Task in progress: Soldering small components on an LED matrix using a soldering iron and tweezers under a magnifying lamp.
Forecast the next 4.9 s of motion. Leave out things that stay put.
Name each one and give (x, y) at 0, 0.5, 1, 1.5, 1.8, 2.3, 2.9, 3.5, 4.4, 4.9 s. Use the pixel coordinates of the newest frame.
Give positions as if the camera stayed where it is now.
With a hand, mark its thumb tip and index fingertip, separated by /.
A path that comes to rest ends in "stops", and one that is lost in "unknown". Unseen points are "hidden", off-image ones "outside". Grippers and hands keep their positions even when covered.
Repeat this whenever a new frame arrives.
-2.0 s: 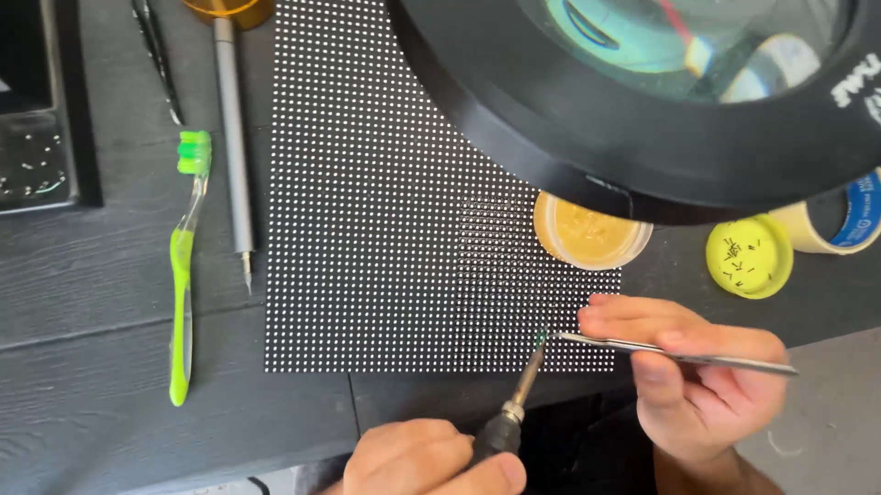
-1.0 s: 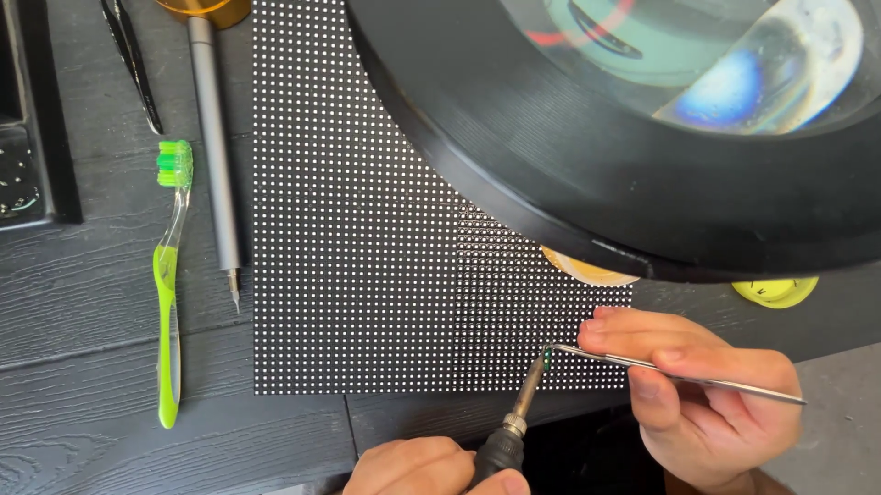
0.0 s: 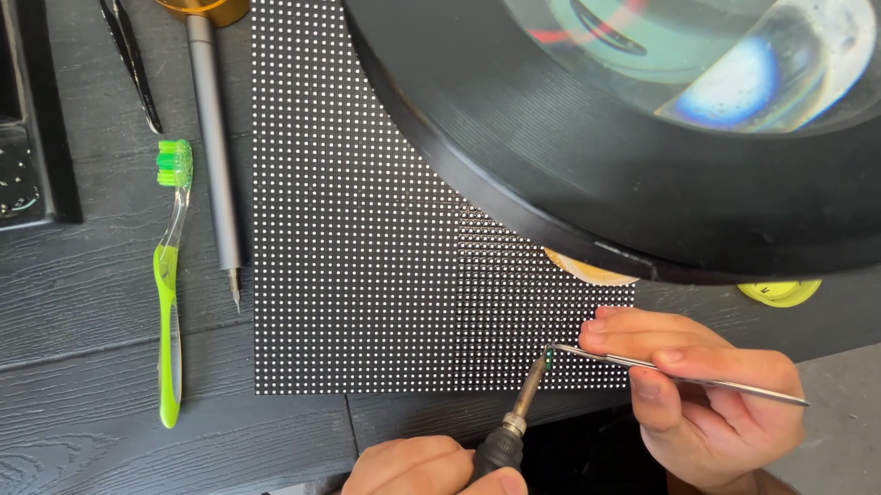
black-handled soldering iron: (511, 428) (514, 431) (515, 430) (514, 429) (513, 430) (506, 424) (491, 410) (514, 429) (525, 438) (521, 438)
left hand: (503, 472)/(516, 480) (510, 460)/(513, 485) (511, 463)/(514, 484) (505, 464)/(517, 482) (502, 468)/(518, 481) (491, 477)/(510, 474) (446, 484)/(395, 486) (503, 481)/(519, 482) (521, 471)/(517, 473) (504, 467)/outside

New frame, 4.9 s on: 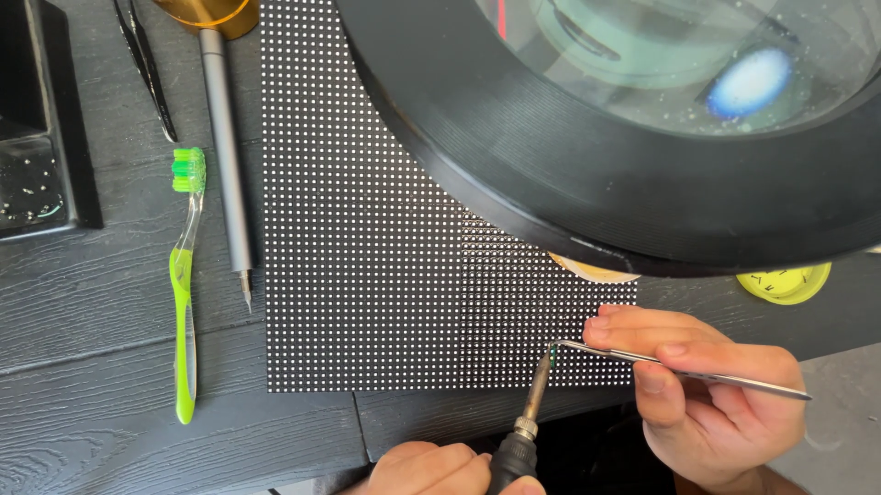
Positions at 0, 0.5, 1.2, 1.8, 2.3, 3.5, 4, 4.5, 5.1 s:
black-handled soldering iron: (523, 433) (515, 426) (508, 417) (520, 426) (520, 426) (516, 422) stops
left hand: (506, 461)/outside (501, 470)/(524, 481) (490, 473)/(504, 461) (492, 462)/(527, 485) (498, 463)/(528, 480) (504, 470)/(520, 473) (504, 471)/(520, 474) (504, 473)/(519, 474) (496, 476)/(512, 466)

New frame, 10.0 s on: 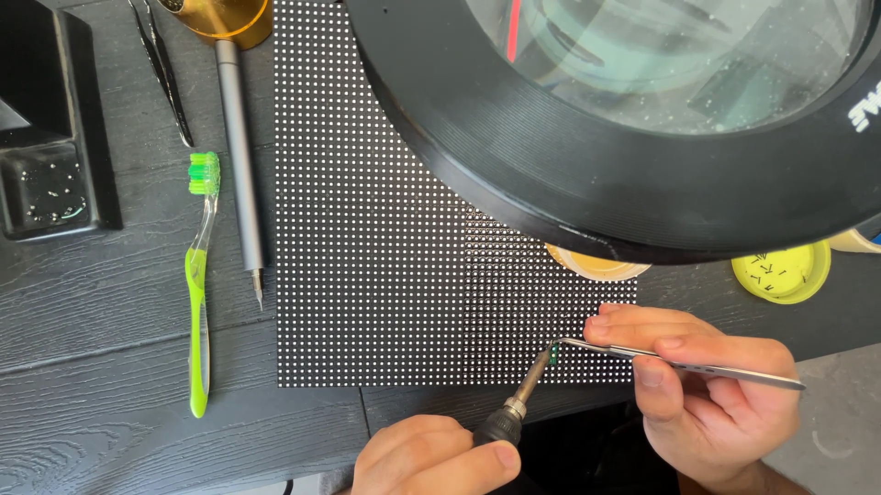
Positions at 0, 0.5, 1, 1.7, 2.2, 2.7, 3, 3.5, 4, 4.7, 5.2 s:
left hand: (493, 475)/(506, 453) (497, 477)/(509, 454) (496, 473)/(510, 456) (493, 474)/(506, 453) (505, 474)/(517, 461) (478, 474)/(499, 441) (479, 480)/(501, 444) (484, 481)/(506, 449) (470, 480)/(478, 450) (484, 482)/(504, 445) (488, 476)/(505, 449)

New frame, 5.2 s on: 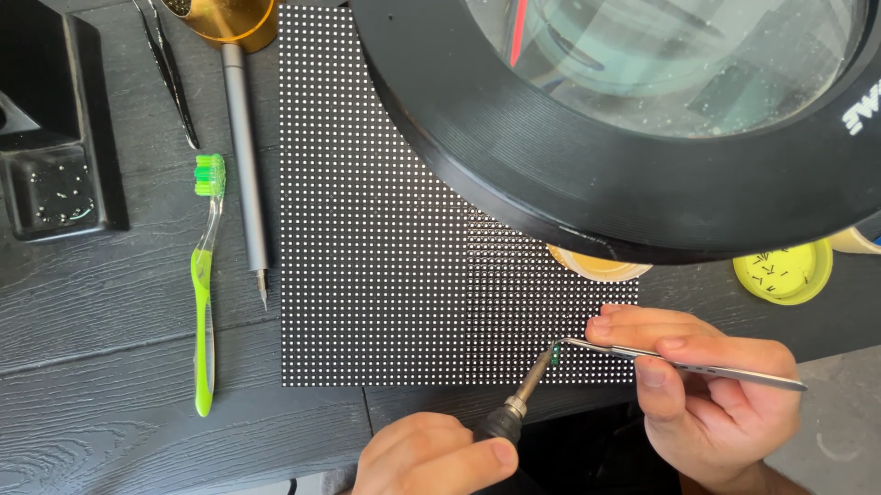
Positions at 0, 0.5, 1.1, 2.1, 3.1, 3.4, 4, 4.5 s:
left hand: (490, 473)/(507, 447) (508, 474)/(521, 459) (482, 492)/(504, 447) (482, 493)/(505, 450) (489, 488)/(509, 453) (489, 478)/(503, 460) (488, 493)/(510, 452) (493, 477)/(505, 459)

